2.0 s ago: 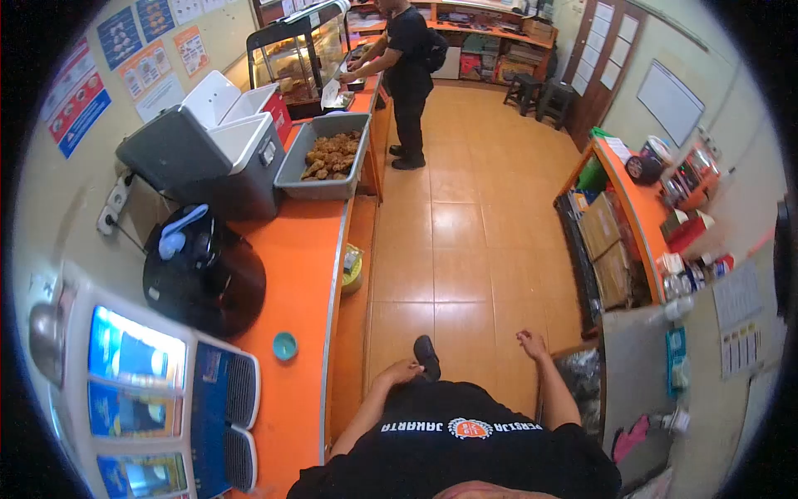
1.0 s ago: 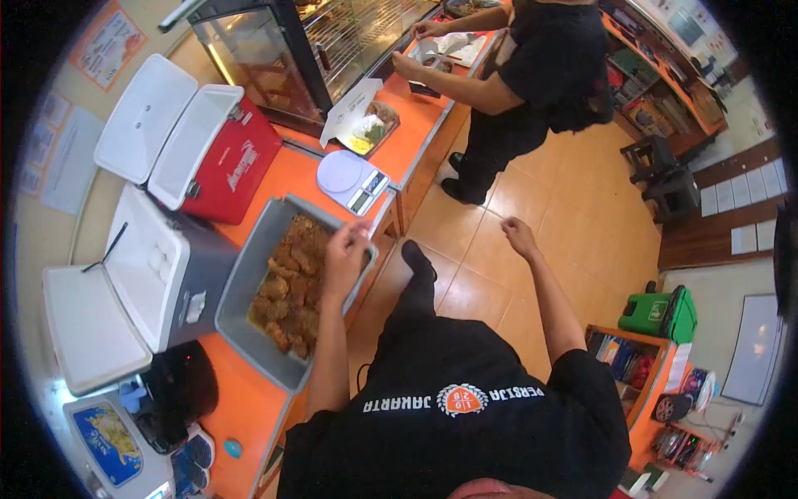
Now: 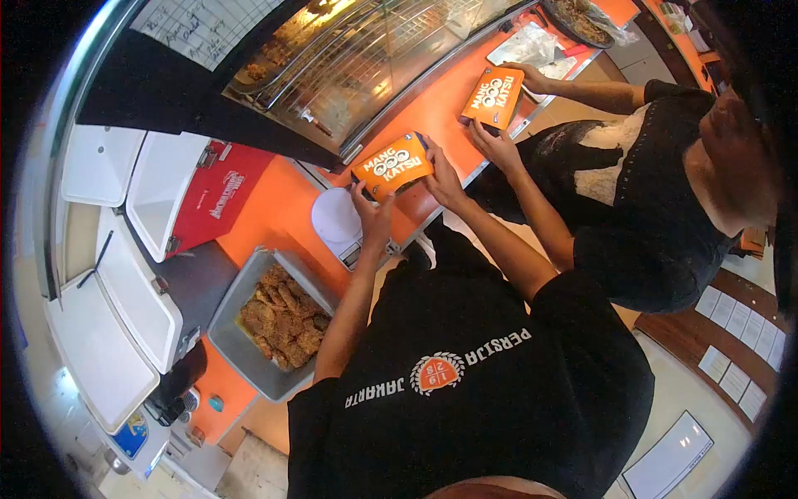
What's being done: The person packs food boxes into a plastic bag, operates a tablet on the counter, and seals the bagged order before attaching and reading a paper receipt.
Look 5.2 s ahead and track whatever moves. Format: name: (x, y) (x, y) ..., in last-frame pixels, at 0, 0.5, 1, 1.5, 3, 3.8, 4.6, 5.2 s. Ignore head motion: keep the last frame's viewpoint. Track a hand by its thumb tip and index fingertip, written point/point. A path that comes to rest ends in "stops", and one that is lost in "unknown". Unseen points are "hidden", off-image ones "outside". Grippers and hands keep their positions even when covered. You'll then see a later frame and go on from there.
orange Mang Katsu food box: (393, 167) (408, 166) (404, 171) (409, 167) (410, 173) (508, 290) (658, 218) (676, 116)
left hand: (392, 193)/(359, 180) (384, 169)/(381, 161) (381, 169)/(374, 170) (407, 186)/(369, 155) (414, 203)/(395, 163) (508, 311)/(523, 273) (663, 234)/(672, 207) (683, 130)/(679, 104)
right hand: (424, 172)/(425, 145) (443, 149)/(440, 140) (433, 173)/(433, 142) (429, 163)/(439, 139) (438, 194)/(431, 175) (538, 285)/(528, 273) (669, 215)/(658, 212) (682, 109)/(673, 110)

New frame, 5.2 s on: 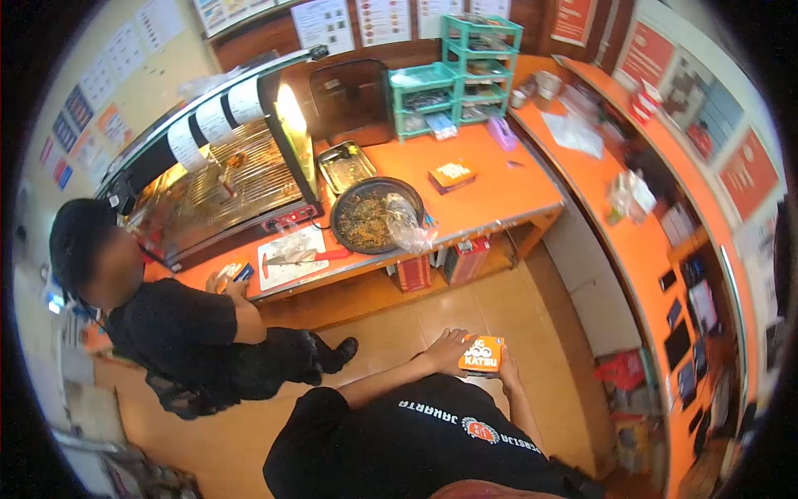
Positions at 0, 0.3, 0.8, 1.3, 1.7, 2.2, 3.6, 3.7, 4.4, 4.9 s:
orange Mang Katsu food box: (480, 354) (492, 263) (484, 200) (487, 195) (486, 195) (486, 185) (484, 191) stops
orange Mang Katsu food box: (233, 276) (233, 276) (233, 276) (233, 276) (233, 276) (233, 276) (454, 162) (456, 160) (474, 142) (484, 149)
left hand: (463, 376)/(476, 335) (487, 280)/(482, 243) (489, 210)/(482, 183) (500, 197)/(491, 176) (502, 196)/(490, 177) (499, 185)/(487, 166) (466, 170)/(455, 144) (465, 168)/(456, 141) (485, 149)/(473, 127) (493, 158)/(484, 136)
right hand: (505, 346)/(495, 347) (512, 244)/(504, 250) (513, 163)/(513, 164) (508, 133)/(507, 137) (514, 140)/(515, 146) (505, 167)/(510, 176) (509, 131)/(508, 137) (512, 138)/(511, 143) (504, 142)/(508, 153) (495, 145)/(500, 156)

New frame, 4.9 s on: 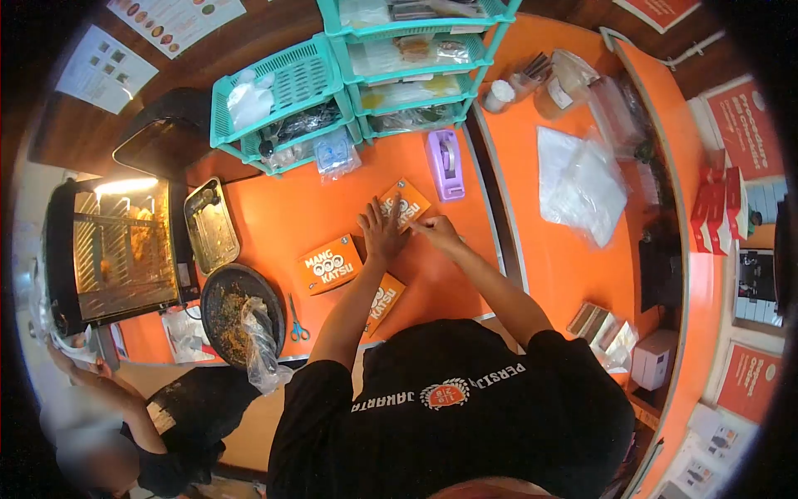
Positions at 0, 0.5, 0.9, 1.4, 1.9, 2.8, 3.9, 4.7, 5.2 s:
orange Mang Katsu food box: (380, 302) (380, 302) (380, 302) (380, 302) (380, 302) hidden (349, 311) (345, 261) (345, 261)
orange Mang Katsu food box: (329, 264) (329, 264) (329, 264) (338, 258) (328, 267) (372, 300) (339, 302) (326, 260) (326, 260)
left hand: (408, 231)/(397, 194) (410, 230)/(399, 193) (363, 237)/(349, 212) (352, 281)/(320, 253) (337, 292)/(304, 266) (381, 323)/(358, 301) (321, 325)/(332, 314) (366, 318)/(369, 313) (397, 318)/(396, 312)
right hand: (408, 222)/(417, 235) (415, 227)/(423, 229) (463, 170)/(470, 175) (459, 192)/(454, 185) (462, 183)/(469, 191) (374, 326)/(385, 327) (357, 291)/(365, 271) (583, 227)/(584, 223) (585, 228)/(588, 223)

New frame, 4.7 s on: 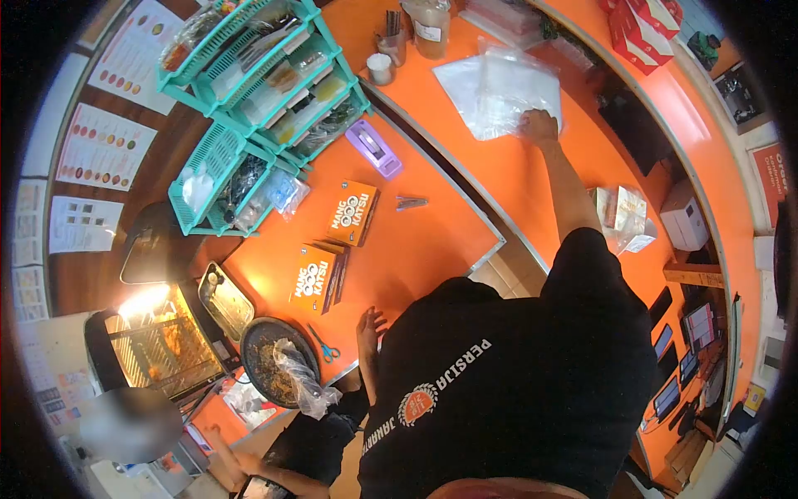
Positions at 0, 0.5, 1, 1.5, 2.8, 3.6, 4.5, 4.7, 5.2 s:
clear plastic bag: (514, 94) (516, 97) (516, 93) (512, 90) (354, 452) (397, 471) (380, 459) (387, 452) (397, 448)
left hand: (369, 311)/(375, 307) (392, 298)/(395, 294) (398, 303)/(400, 298) (404, 313)/(407, 311) (347, 486)/(348, 453) (404, 471)/(407, 469) (375, 469)/(379, 459) (374, 465)/(375, 457) (387, 468)/(388, 466)
right hand: (524, 126)/(523, 122) (530, 126)/(531, 121) (523, 121)/(520, 109) (525, 115)/(525, 111) (325, 431)/(295, 414) (399, 474)/(411, 465) (388, 459)/(384, 451) (386, 441)/(379, 444) (397, 415)/(395, 417)

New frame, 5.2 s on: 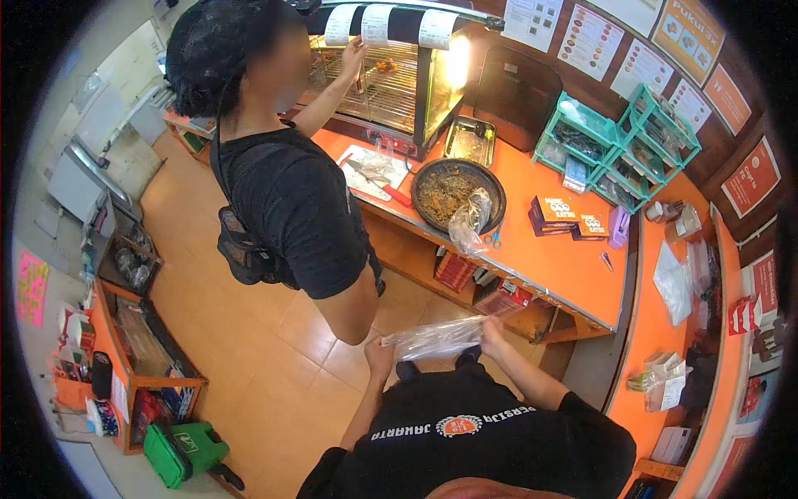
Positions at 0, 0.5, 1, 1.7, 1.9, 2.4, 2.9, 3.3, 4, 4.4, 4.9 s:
orange Mang Katsu food box: (550, 226) (550, 226) (550, 226) (550, 226) (550, 226) (550, 226) (550, 226) (550, 226) (550, 226) (547, 218) (559, 212)
orange Mang Katsu food box: (556, 210) (556, 210) (556, 210) (556, 210) (556, 210) (556, 210) (564, 192) (563, 238) (552, 258) stops
clear plastic bag: (434, 338) (436, 344) (484, 321) (476, 336) (468, 337) (528, 288) (551, 247) (546, 249) (563, 250) stops
left hand: (394, 340)/(393, 340) (411, 331)/(413, 324) (458, 349)/(463, 346) (442, 349)/(446, 342) (434, 336)/(433, 330) (500, 283)/(525, 268) (536, 243)/(547, 221) (538, 246)/(542, 225) (550, 240)/(557, 215) (550, 250)/(560, 227) (547, 244)/(538, 232)
right hand: (480, 319)/(478, 319) (454, 329)/(450, 317) (479, 317)/(483, 298) (475, 354)/(483, 339) (478, 362)/(482, 355) (585, 228)/(570, 204) (568, 205)/(570, 176) (564, 248)/(565, 214) (587, 187)/(584, 188) (548, 218)/(546, 192) (582, 216)/(574, 180)

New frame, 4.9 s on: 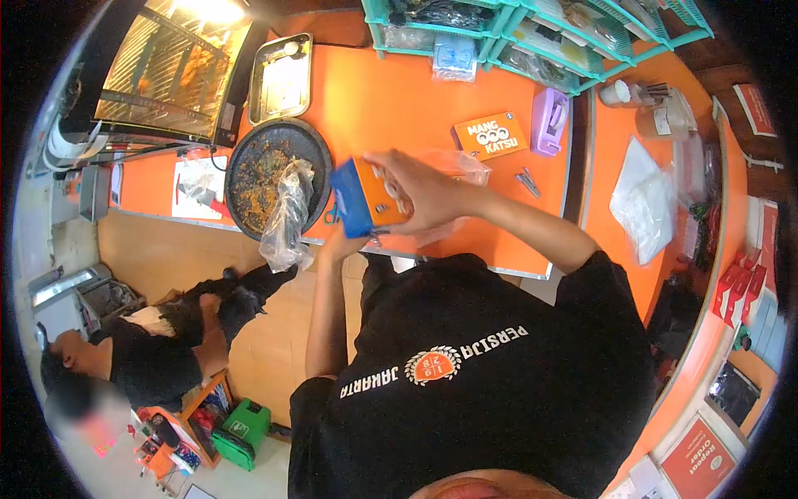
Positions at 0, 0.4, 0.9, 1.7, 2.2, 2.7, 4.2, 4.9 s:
orange Mang Katsu food box: (378, 196) (433, 193) stops
clear plastic bag: (446, 193) (434, 192) (427, 177) stops
left hand: (382, 237)/(377, 205) (386, 239)/(405, 187) (410, 299)/(406, 278) (442, 415)/(446, 408) (434, 419)/(436, 412) (428, 423)/(430, 416) (397, 385)/(401, 381) (355, 319)/(359, 317)
right hand: (396, 225)/(364, 161) (425, 215)/(413, 173) (499, 372)/(505, 368) (528, 455)/(537, 454) (553, 472)/(553, 474) (553, 476)/(551, 477) (551, 467)/(557, 465) (492, 308)/(501, 303)

